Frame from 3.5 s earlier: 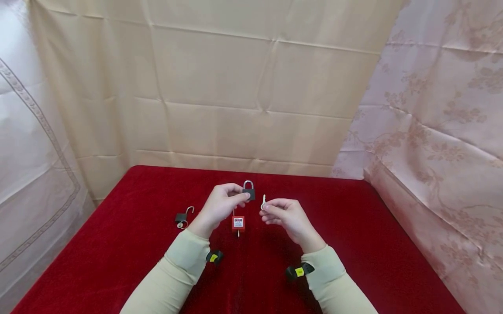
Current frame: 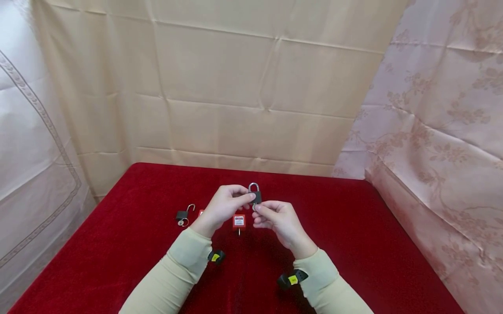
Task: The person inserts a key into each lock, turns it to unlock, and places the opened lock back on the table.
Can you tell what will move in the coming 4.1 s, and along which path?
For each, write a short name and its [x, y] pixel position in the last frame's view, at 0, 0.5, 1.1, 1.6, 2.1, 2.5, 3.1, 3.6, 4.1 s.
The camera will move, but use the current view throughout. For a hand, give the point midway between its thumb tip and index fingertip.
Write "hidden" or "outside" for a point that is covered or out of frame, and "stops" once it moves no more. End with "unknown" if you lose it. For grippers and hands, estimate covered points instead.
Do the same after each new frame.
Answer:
black padlock: [255, 195] [255, 194] [257, 192] [256, 192] [255, 193] [255, 192] [254, 191] [259, 197] [267, 204]
small silver key: [256, 207] [255, 206] [258, 204] [256, 204] [255, 205] [255, 204] [254, 203] [258, 208] [265, 216]
left hand: [254, 197] [254, 195] [256, 194] [255, 194] [254, 194] [254, 194] [252, 192] [258, 197] [265, 205]
right hand: [255, 209] [255, 209] [259, 207] [256, 208] [254, 208] [255, 207] [274, 193] [282, 187] [280, 189]

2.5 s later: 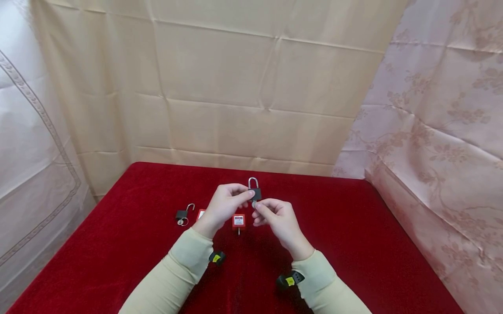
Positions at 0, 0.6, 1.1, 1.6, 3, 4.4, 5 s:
black padlock: [255, 192] [253, 191] [259, 196] [266, 203] [270, 211] [273, 217] [274, 218]
small silver key: [255, 204] [253, 202] [258, 208] [265, 215] [268, 223] [270, 228] [270, 228]
left hand: [254, 193] [252, 192] [258, 197] [265, 204] [270, 211] [274, 217] [274, 217]
right hand: [255, 206] [273, 193] [282, 187] [280, 189] [276, 196] [274, 200] [273, 200]

